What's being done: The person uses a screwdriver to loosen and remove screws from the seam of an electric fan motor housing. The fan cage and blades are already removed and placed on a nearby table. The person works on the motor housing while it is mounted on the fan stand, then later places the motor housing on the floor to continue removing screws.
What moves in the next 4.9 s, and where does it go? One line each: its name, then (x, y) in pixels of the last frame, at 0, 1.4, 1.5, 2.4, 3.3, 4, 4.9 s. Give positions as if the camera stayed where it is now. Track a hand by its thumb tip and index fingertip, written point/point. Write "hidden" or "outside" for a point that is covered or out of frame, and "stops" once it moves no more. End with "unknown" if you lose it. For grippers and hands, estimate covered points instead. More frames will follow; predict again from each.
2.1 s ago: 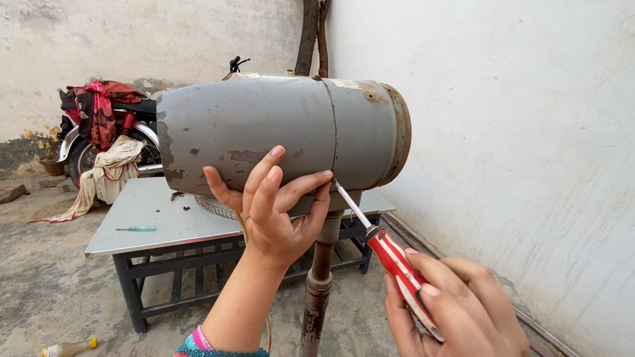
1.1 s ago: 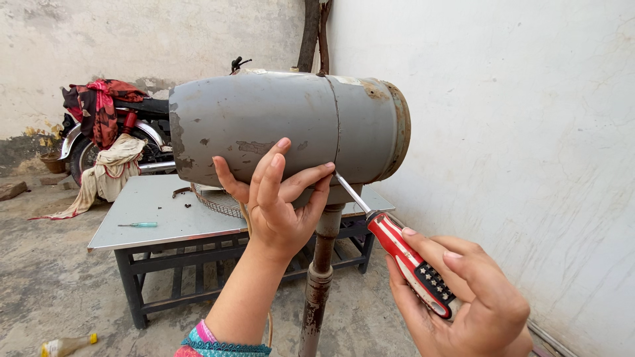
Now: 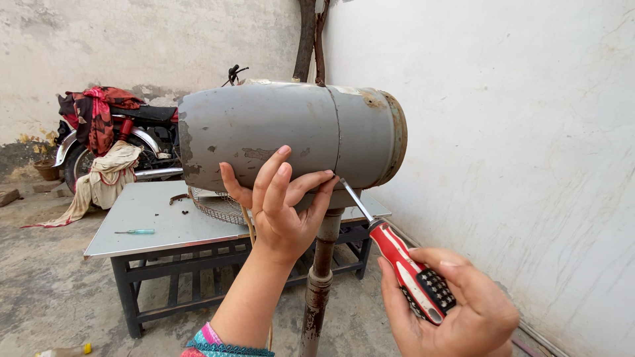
stars-and-stripes screwdriver: (391, 246) (379, 250) (379, 250) (373, 245) (385, 234) (398, 228) (405, 239)
small metal screw: (341, 179) (340, 181) (339, 181) (335, 180) (340, 171) (359, 165) (361, 174)
left hand: (330, 172)/(287, 167) (336, 174)/(297, 166) (335, 175)/(297, 166) (330, 176)/(286, 163) (327, 179)/(296, 170) (303, 190)/(319, 64) (300, 192)/(339, 78)
right hand: (390, 271)/(416, 261) (378, 287)/(428, 265) (374, 281)/(412, 271) (361, 282)/(406, 272) (381, 269)/(426, 260) (393, 268)/(427, 257) (387, 263)/(457, 250)

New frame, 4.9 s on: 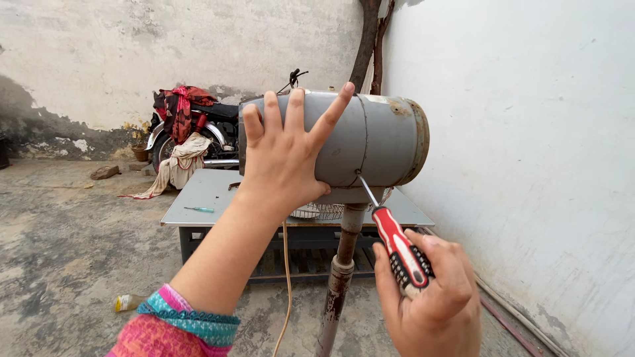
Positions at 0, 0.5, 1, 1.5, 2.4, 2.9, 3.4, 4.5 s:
stars-and-stripes screwdriver: (390, 231) (397, 232) (393, 231) (389, 231) (393, 225) (386, 229) (399, 222) (388, 230)
left hand: (319, 186)/(349, 89) (323, 187)/(356, 90) (322, 188)/(355, 91) (323, 190)/(354, 92) (323, 189)/(352, 93) (321, 189)/(349, 97) (319, 191)/(338, 111) (316, 189)/(333, 109)
right hand: (377, 252)/(428, 242) (388, 261)/(426, 257) (378, 267)/(422, 250) (379, 263)/(417, 257) (389, 271)/(416, 256) (386, 278)/(404, 263) (401, 264)/(433, 210) (379, 261)/(428, 230)

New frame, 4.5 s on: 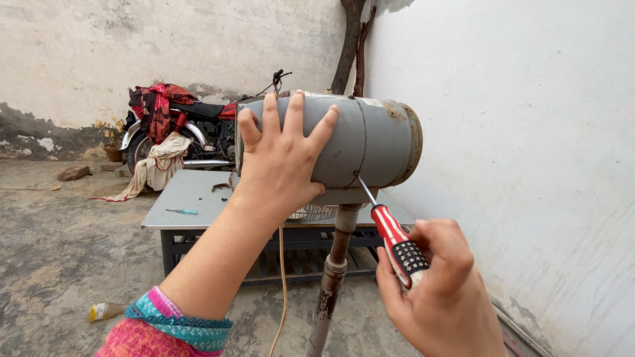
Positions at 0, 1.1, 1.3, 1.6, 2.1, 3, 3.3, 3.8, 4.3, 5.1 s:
stars-and-stripes screwdriver: (388, 226) (396, 222) (394, 223) (405, 239) (394, 244) (379, 240) (386, 236) (387, 233) (378, 240) (384, 230)
right hand: (378, 257)/(427, 224) (389, 256)/(431, 219) (389, 254)/(417, 237) (403, 277)/(454, 280) (389, 271)/(436, 286) (369, 277)/(407, 270) (377, 256)/(430, 251) (383, 279)/(401, 252) (367, 266)/(343, 259) (382, 267)/(389, 236)

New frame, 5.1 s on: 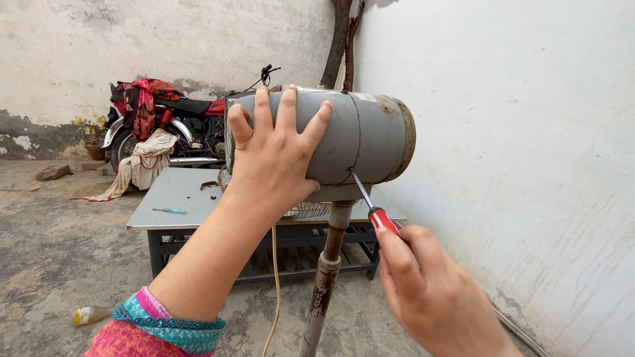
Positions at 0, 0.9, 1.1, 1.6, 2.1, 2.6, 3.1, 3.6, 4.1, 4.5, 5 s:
right hand: (380, 261)/(388, 230) (371, 254)/(413, 235) (393, 260)/(393, 246) (400, 233)/(439, 219) (401, 264)/(385, 243) (395, 240)/(429, 205) (382, 270)/(408, 241) (384, 253)/(425, 223) (389, 250)/(427, 224) (380, 261)/(384, 225) (386, 249)/(419, 221)

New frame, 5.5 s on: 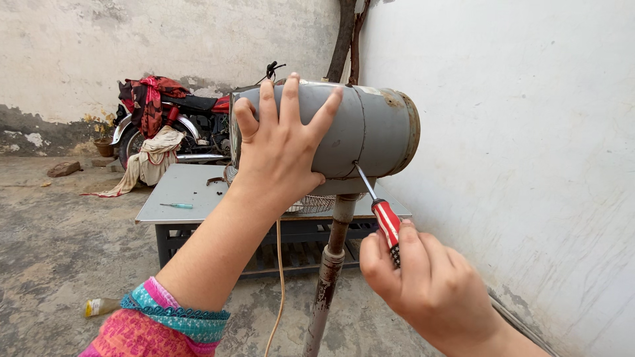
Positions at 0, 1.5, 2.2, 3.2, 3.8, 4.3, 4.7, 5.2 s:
stars-and-stripes screwdriver: (386, 218) (382, 219) (400, 205) (406, 211) (393, 219) (395, 220) (393, 217) (401, 216)
right hand: (386, 239)/(380, 234) (374, 259)/(398, 230) (416, 220)/(449, 189) (407, 236)/(444, 207) (393, 247)/(424, 228) (395, 247)/(429, 214) (387, 245)/(423, 213) (403, 241)/(446, 212)

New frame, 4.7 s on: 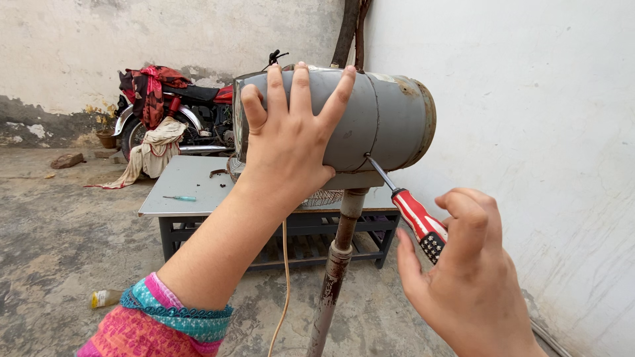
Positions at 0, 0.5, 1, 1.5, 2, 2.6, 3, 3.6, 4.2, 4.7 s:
stars-and-stripes screwdriver: (410, 208) (416, 207) (412, 207) (408, 209) (412, 211) (402, 213) (399, 218) (408, 211) (439, 249) (489, 171)
left hand: (317, 163)/(351, 70) (318, 166)/(351, 73) (317, 166)/(349, 72) (317, 165)/(349, 72) (318, 166)/(350, 73) (321, 169)/(354, 73) (317, 172)/(351, 75) (320, 174)/(351, 78) (292, 183)/(323, 55) (332, 176)/(337, 89)
right hand: (402, 238)/(442, 204) (419, 234)/(465, 202) (408, 239)/(453, 220) (414, 242)/(455, 209) (408, 243)/(462, 223) (395, 242)/(421, 216) (402, 232)/(452, 220) (415, 242)/(408, 217) (451, 274)/(488, 233) (487, 192)/(550, 179)

